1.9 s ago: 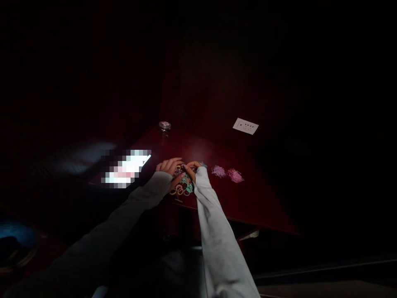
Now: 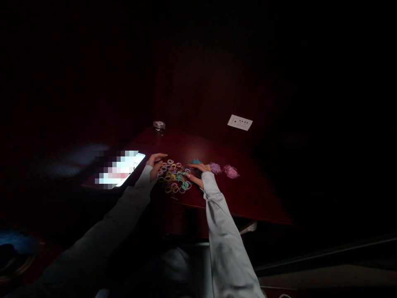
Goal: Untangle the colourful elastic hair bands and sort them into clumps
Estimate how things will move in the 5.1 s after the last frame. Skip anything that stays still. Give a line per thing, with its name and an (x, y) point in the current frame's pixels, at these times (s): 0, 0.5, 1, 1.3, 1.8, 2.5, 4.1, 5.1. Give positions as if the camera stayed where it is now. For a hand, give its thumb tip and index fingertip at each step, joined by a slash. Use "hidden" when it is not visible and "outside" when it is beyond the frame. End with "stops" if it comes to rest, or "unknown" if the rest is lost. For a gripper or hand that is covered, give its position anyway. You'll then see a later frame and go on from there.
left hand: (161, 159)/(163, 155) (157, 151)/(166, 155) (162, 158)/(171, 164) (169, 162)/(175, 173) (175, 168)/(179, 171) (175, 171)/(178, 171) (158, 159)/(170, 162) (166, 164)/(173, 165)
right hand: (186, 173)/(186, 166) (182, 178)/(183, 170) (196, 169)/(192, 168) (195, 172)/(190, 173) (193, 173)/(186, 176) (193, 172)/(187, 171) (192, 174)/(186, 172) (192, 172)/(190, 169)

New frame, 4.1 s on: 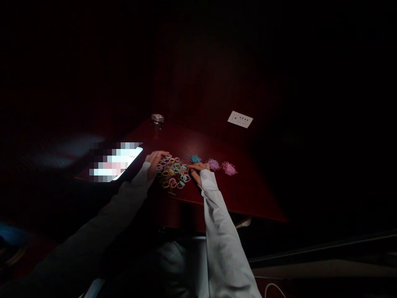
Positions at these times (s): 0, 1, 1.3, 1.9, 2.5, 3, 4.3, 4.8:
purple hair band: hidden hidden (187, 167) (189, 164) (232, 183) hidden (232, 184) (232, 184)
left hand: (157, 154)/(169, 157) (165, 159)/(171, 160) (161, 159)/(167, 157) (165, 160)/(167, 159) (169, 162)/(172, 164) (166, 159)/(167, 160) unknown
right hand: (191, 170)/(185, 167) (190, 168)/(188, 165) (186, 168)/(183, 165) (190, 162)/(188, 165) (231, 182)/(233, 187) (213, 178)/(214, 179) (178, 187)/(180, 186) (178, 183)/(181, 183)

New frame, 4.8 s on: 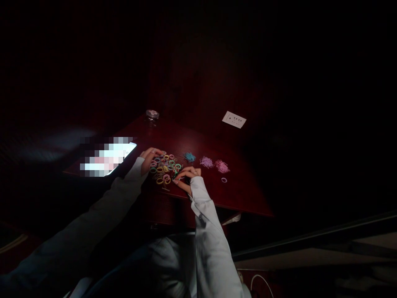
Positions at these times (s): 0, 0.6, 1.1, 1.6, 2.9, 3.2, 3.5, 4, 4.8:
purple hair band: (176, 180) (183, 174) (208, 176) (225, 178) stops
purple hair band: hidden hidden hidden hidden (170, 161) (177, 159) (225, 175) (224, 180) hidden
left hand: (154, 149)/(162, 154) (162, 160)/(165, 158) (164, 165)/(164, 162) (164, 166)/(165, 166) (165, 160)/(167, 161) (164, 158)/(166, 157) (155, 152)/(161, 153) (156, 153)/(161, 153) (160, 160)/(159, 159)
right hand: (172, 179)/(175, 179) (182, 171)/(182, 174) unknown

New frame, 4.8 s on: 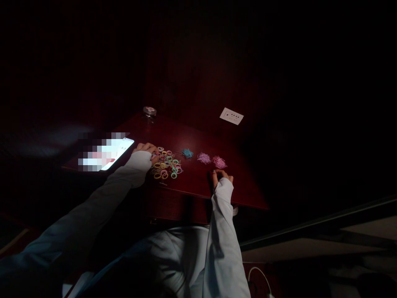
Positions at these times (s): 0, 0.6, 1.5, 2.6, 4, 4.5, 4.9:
purple hair band: hidden (162, 149) (194, 161) (219, 174) (225, 176) stops
left hand: (157, 156)/(157, 155) (158, 149)/(158, 151) (159, 148)/(161, 150) (157, 149)/(157, 147) (150, 157)/(148, 155) (151, 157)/(148, 158) (151, 154)/(153, 155)
right hand: (214, 170)/(214, 172) (211, 170)/(209, 172) (196, 160)/(194, 163) (218, 172)/(220, 172) (186, 164)/(184, 165) stops

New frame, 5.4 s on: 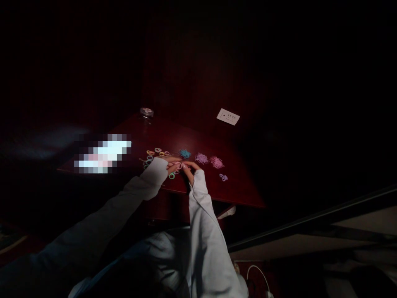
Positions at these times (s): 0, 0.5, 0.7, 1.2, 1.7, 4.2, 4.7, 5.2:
pink hair band: (180, 166) (180, 167) (182, 167) (193, 170) (201, 172) stops
pink hair band: (158, 150) (158, 150) (158, 150) (158, 150) (156, 147) (205, 170) (205, 171) hidden
left hand: (181, 164)/(182, 161) (183, 168)/(184, 159) (182, 167)/(185, 159) (155, 149)/(160, 146) (158, 151)/(157, 150) unknown

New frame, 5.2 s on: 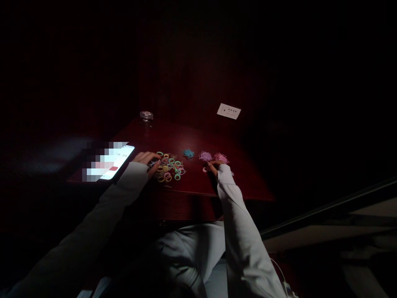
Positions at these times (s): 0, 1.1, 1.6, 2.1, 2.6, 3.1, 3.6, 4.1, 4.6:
pink hair band: (168, 175) (168, 175) (172, 169) (209, 168) stops
tangle of multicoloured hair bands: (169, 168) (169, 168) (169, 168) (169, 168) (166, 167) (163, 165) stops
left hand: (158, 161)/(160, 160) (155, 162)/(159, 160) (155, 162)/(159, 160) (160, 166)/(162, 164) (169, 180)/(171, 165) (164, 174)/(166, 162) (157, 163)/(158, 161) (145, 159)/(153, 154) (147, 160)/(153, 155)
right hand: (206, 162)/(207, 165) (164, 176)/(164, 173) (173, 168)/(169, 167) (209, 166)/(209, 168) (196, 169)/(195, 165) (172, 168)/(171, 164) (179, 165)/(178, 164) (169, 172)/(168, 171) (171, 167)/(170, 168)

